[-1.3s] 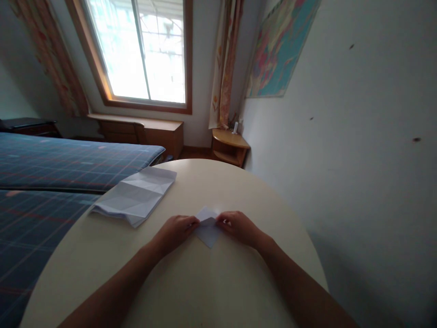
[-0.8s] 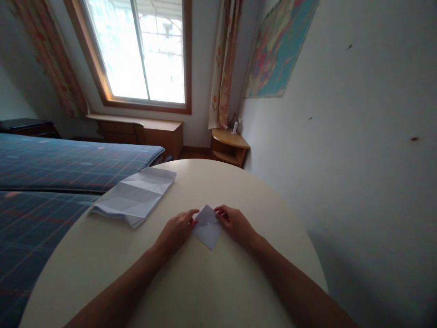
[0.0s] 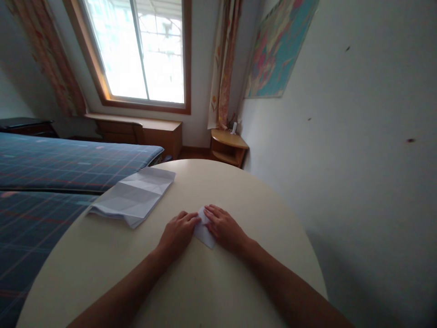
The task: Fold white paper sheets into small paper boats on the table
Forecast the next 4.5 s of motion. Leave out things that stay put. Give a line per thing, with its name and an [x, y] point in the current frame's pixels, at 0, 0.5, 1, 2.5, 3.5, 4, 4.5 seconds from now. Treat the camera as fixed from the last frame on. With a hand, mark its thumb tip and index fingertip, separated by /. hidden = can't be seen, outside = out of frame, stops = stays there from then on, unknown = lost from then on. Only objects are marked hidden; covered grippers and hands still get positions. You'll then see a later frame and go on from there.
small folded white paper: [204, 228] [203, 226] [208, 224] [206, 222] [207, 223] [205, 223] [210, 220]
left hand: [194, 225]/[203, 221] [190, 224]/[203, 212] [197, 236]/[205, 217] [194, 234]/[198, 220] [207, 241]/[208, 220] [205, 234]/[203, 216] [207, 236]/[203, 215]
right hand: [207, 226]/[201, 213] [197, 239]/[201, 212] [200, 243]/[204, 215] [212, 237]/[210, 218] [210, 221]/[205, 208] [207, 221]/[204, 206] [223, 217]/[221, 213]

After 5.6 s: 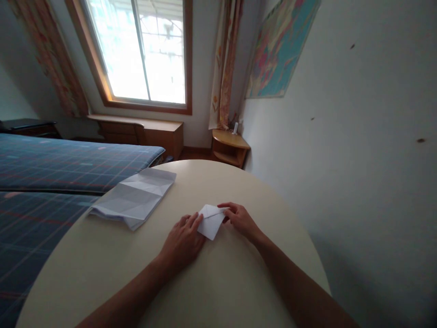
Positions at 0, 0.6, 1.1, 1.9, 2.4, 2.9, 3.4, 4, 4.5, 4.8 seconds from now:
left hand: [201, 234]/[203, 216] [192, 219]/[198, 216] [198, 218]/[202, 220] [196, 213]/[198, 213] [196, 214]/[194, 216] [199, 218]/[196, 212] [202, 223]/[203, 223] [201, 222]/[201, 222] [197, 220]/[199, 215] [200, 223]/[201, 225]
right hand: [224, 211]/[217, 207] [218, 218]/[216, 212] [219, 214]/[220, 216] [223, 216]/[217, 212] [222, 217]/[215, 215] [215, 217]/[214, 215] [213, 220]/[212, 222] [213, 220]/[213, 222] [217, 217]/[217, 220] [211, 221]/[212, 223]

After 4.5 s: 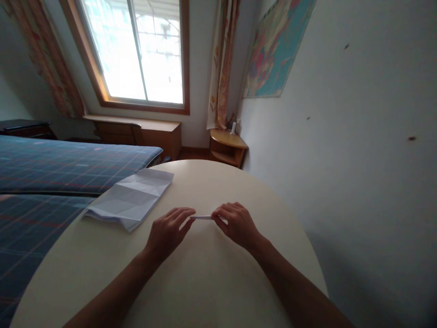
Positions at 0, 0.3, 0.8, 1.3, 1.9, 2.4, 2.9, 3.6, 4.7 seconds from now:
small folded white paper: [203, 218] [202, 222] [204, 217] [203, 214] [205, 218] [200, 217] [202, 219] [213, 237] [221, 209]
left hand: [193, 220]/[195, 215] [197, 223]/[197, 225] [190, 216]/[191, 219] [189, 214]/[190, 216] [200, 220]/[200, 225] [197, 216]/[194, 223] [200, 220]/[196, 226] [209, 233]/[207, 243] [201, 222]/[201, 222]
right hand: [213, 217]/[213, 219] [207, 221]/[208, 223] [217, 212]/[216, 213] [215, 210]/[218, 202] [202, 227]/[205, 231] [212, 217]/[213, 223] [209, 221]/[211, 226] [214, 212]/[214, 216] [223, 201]/[222, 202]

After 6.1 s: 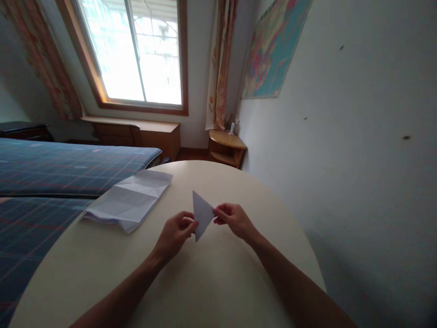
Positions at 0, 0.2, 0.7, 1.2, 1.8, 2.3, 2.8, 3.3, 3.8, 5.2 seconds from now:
left hand: [200, 221]/[197, 222] [202, 223]/[198, 222] [201, 219]/[200, 211] [202, 222]/[201, 209] [200, 222]/[202, 210] [201, 220]/[200, 209] [197, 217]/[196, 205] [192, 216]/[196, 207] [193, 219]/[201, 211] [200, 219]/[199, 223]
right hand: [212, 210]/[213, 214] [210, 211]/[213, 208] [207, 215]/[210, 208] [200, 225]/[203, 204] [200, 228]/[200, 205] [200, 227]/[199, 206] [203, 221]/[201, 204] [209, 212]/[203, 205] [207, 216]/[207, 207] [205, 220]/[206, 216]

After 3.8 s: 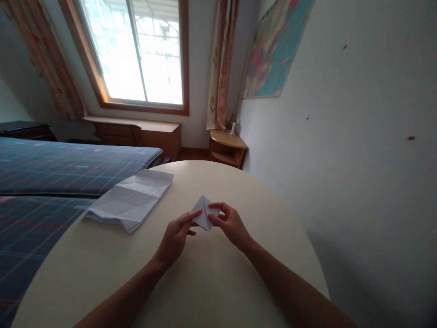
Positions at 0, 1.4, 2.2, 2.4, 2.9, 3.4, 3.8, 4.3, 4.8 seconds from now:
small folded white paper: [204, 213] [205, 222] [204, 218] [206, 219] [211, 227] [213, 232] [207, 223] [203, 216] [202, 216]
left hand: [194, 219]/[202, 212] [201, 219]/[200, 223] [197, 214]/[198, 219] [198, 216]/[199, 221] [205, 223]/[204, 231] [208, 228]/[207, 240] [201, 219]/[204, 225] [196, 214]/[199, 220] [197, 215]/[200, 221]
right hand: [209, 216]/[209, 207] [206, 220]/[207, 216] [214, 213]/[212, 212] [214, 211]/[214, 215] [214, 212]/[213, 215] [211, 215]/[212, 218] [214, 212]/[213, 216] [213, 214]/[213, 210] [215, 209]/[214, 213]

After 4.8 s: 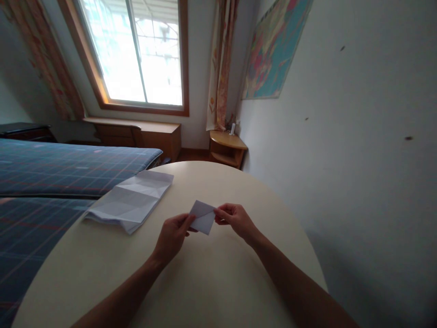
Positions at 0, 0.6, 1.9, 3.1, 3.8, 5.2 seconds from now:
small folded white paper: [202, 217] [199, 216] [203, 225] [200, 206] [208, 218] [213, 220]
left hand: [197, 215]/[200, 222] [196, 215]/[194, 219] [192, 215]/[196, 213] [174, 203]/[174, 206] [187, 214]/[190, 211] [195, 232]/[205, 222]
right hand: [214, 210]/[214, 214] [208, 218]/[211, 217] [214, 211]/[215, 213] [229, 199]/[229, 201] [210, 232]/[208, 203] [197, 244]/[198, 217]

